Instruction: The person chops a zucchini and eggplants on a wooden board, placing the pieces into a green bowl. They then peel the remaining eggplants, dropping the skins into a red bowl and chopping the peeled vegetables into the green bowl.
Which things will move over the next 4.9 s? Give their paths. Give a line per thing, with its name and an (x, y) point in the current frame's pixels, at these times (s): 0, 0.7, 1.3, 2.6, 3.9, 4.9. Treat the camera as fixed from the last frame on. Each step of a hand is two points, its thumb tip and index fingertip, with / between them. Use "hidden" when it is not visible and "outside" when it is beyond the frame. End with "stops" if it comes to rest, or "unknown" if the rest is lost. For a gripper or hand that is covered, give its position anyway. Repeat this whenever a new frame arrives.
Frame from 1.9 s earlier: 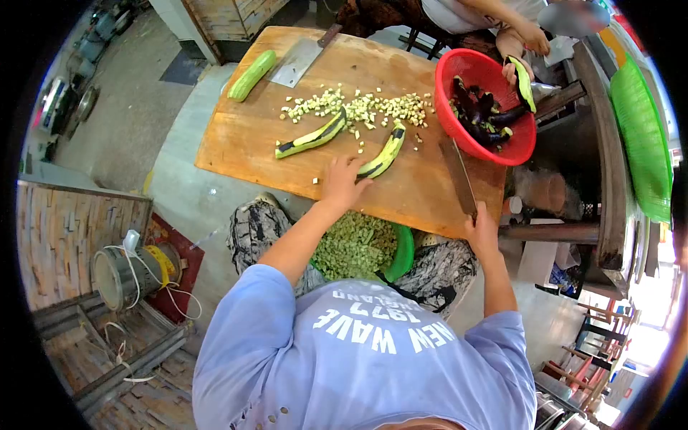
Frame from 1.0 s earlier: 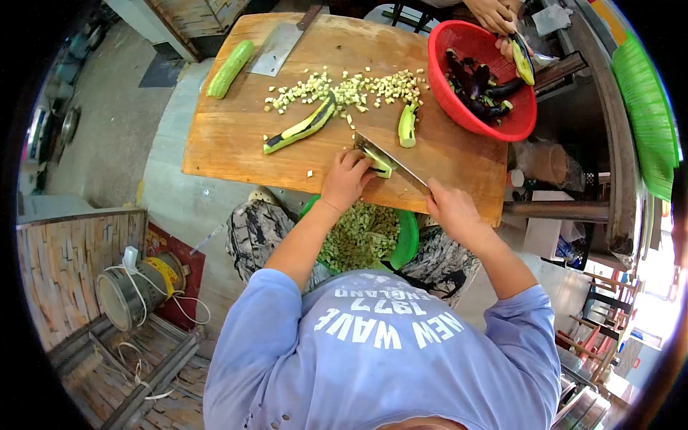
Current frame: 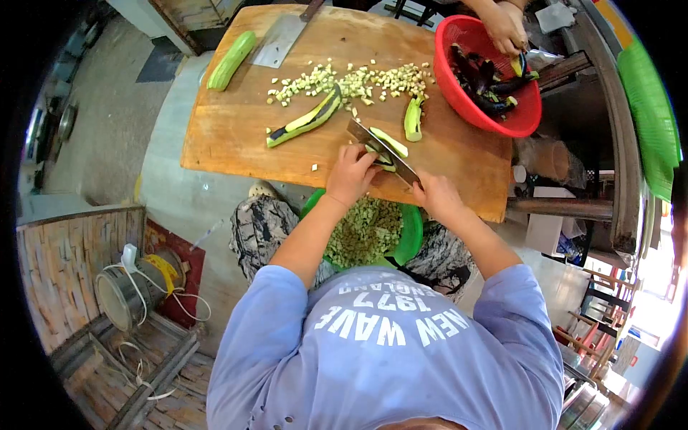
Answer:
dark-bladed cleaver: (385, 153) (383, 156) (389, 152) (375, 186) (399, 147) (390, 154)
striped, partly peeled eggplant: (378, 159) (373, 160) (379, 161) (382, 174) (375, 150) (366, 172)
left hand: (376, 171)/(375, 156) (375, 167)/(370, 153) (375, 165)/(374, 155) (398, 126)/(399, 113) (365, 145)/(380, 137) (361, 154)/(370, 147)
right hand: (416, 188)/(419, 181) (420, 186)/(422, 181) (418, 186)/(422, 180) (408, 208)/(407, 202) (424, 180)/(425, 176) (415, 184)/(418, 181)

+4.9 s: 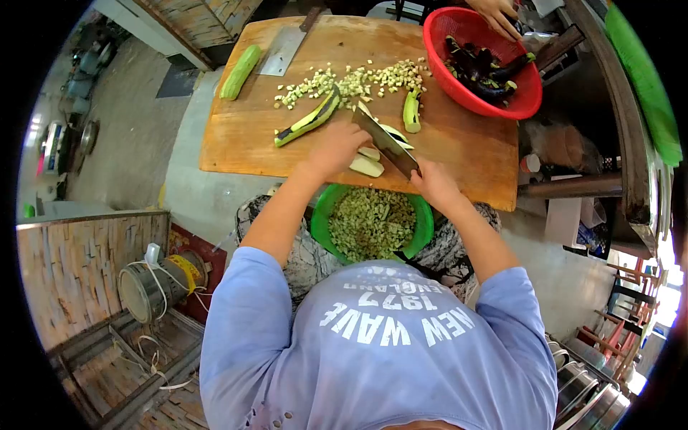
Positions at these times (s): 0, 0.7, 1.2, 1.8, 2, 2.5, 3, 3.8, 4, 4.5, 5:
dark-bladed cleaver: (387, 144) (387, 143) (369, 161) (362, 158) (369, 152) (366, 157) (373, 148) (395, 131) (381, 139) (392, 153) (400, 168)
striped, partly peeled eggplant: (365, 162) (370, 166) (368, 164) (367, 167) (367, 168) (365, 169) (370, 165) (392, 134) (398, 126) stops
peeled eggplant half: (411, 111) (411, 111) (411, 111) (411, 111) (411, 111) (411, 111) (411, 111) (411, 111) (411, 111) (411, 111) (426, 89)
left hand: (358, 146)/(367, 139) (364, 159)/(369, 148) (362, 175)/(362, 165) (364, 176)/(361, 164) (364, 173)/(360, 163) (362, 177)/(358, 168) (365, 172)/(360, 165) (320, 132)/(308, 111) (315, 140)/(304, 123) (352, 103)/(345, 93) (423, 104)/(412, 88)
right hand: (414, 171)/(417, 169) (414, 172)/(418, 170) (406, 183)/(408, 176) (400, 182)/(403, 175) (405, 176)/(407, 170) (400, 180)/(399, 173) (402, 177)/(405, 175) (417, 163)/(420, 160) (407, 169)/(413, 164) (418, 188)/(425, 183) (420, 191)/(426, 185)

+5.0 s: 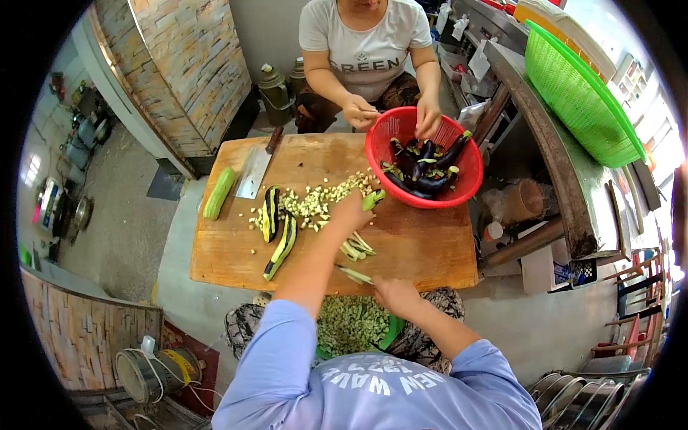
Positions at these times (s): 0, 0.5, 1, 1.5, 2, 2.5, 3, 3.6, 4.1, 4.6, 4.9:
dark-bladed cleaver: (357, 275) (357, 245) (351, 264) (348, 256) (341, 255) (347, 256) (343, 256) (345, 265) (334, 260) (353, 250) (339, 254)
peeled eggplant half: (372, 200) (344, 267) (347, 269) (342, 265) (344, 269) (346, 266) (346, 268) (348, 263) (364, 262) (324, 267) (319, 269)
left hand: (370, 215)/(360, 202) (338, 274)/(338, 259) (336, 271)/(333, 261) (336, 269)/(331, 259) (336, 269)/(332, 257) (339, 267)/(335, 257) (338, 267)/(333, 256) (336, 240)/(334, 231) (360, 259)/(368, 255) (322, 276)/(324, 268) (321, 283)/(318, 269)
right hand: (377, 292)/(381, 286) (380, 273)/(382, 268) (382, 290)/(386, 284) (377, 285)/(383, 280) (364, 280)/(370, 279) (374, 280)/(380, 277) (371, 282)/(376, 278) (366, 290)/(366, 285) (364, 291)/(364, 282) (374, 279)/(376, 276) (366, 281)/(370, 276)

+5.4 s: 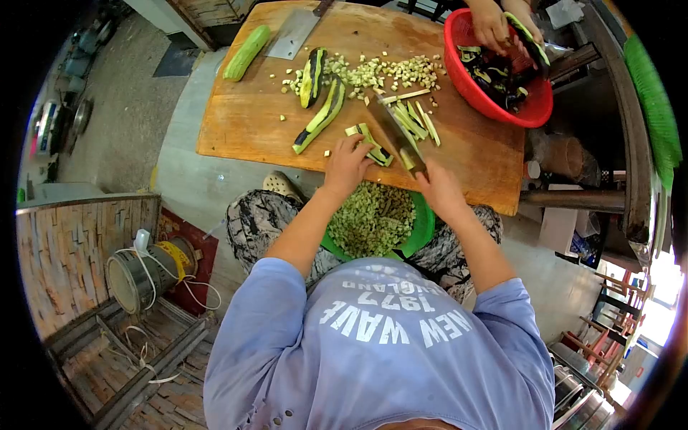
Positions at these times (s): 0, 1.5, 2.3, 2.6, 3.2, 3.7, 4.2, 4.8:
dark-bladed cleaver: (398, 135) (385, 131) (364, 125) (393, 122) (389, 151) (388, 151) (392, 131) (387, 134)
long striped, partly peeled eggplant: (323, 117) (323, 117) (353, 116) (374, 154) stops
peeled eggplant half: (371, 145) (369, 150) (413, 134) stops
left hand: (368, 162)/(370, 147) (367, 159)/(365, 148) (336, 141)/(331, 129) (366, 160)/(378, 145) (373, 162)/(373, 150) (374, 162)/(371, 150) (380, 158)/(380, 144) (377, 159)/(377, 149)
right hand: (419, 175)/(424, 172) (408, 170)/(411, 166) (395, 158)/(400, 155) (411, 159)/(414, 158) (424, 186)/(425, 177) (422, 188)/(422, 172) (414, 170)/(420, 170) (414, 173)/(420, 170)

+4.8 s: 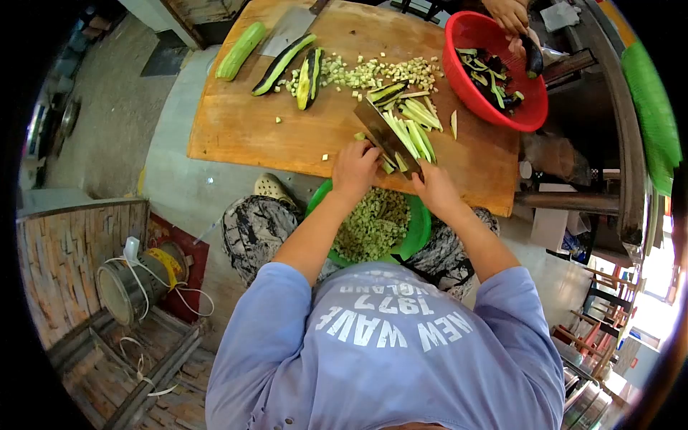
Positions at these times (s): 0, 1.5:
dark-bladed cleaver: (388, 138) (367, 153)
long striped, partly peeled eggplant: (378, 157) (394, 157)
left hand: (377, 163)/(377, 152) (388, 141)/(392, 140)
right hand: (415, 177)/(420, 174) (400, 192)/(399, 184)

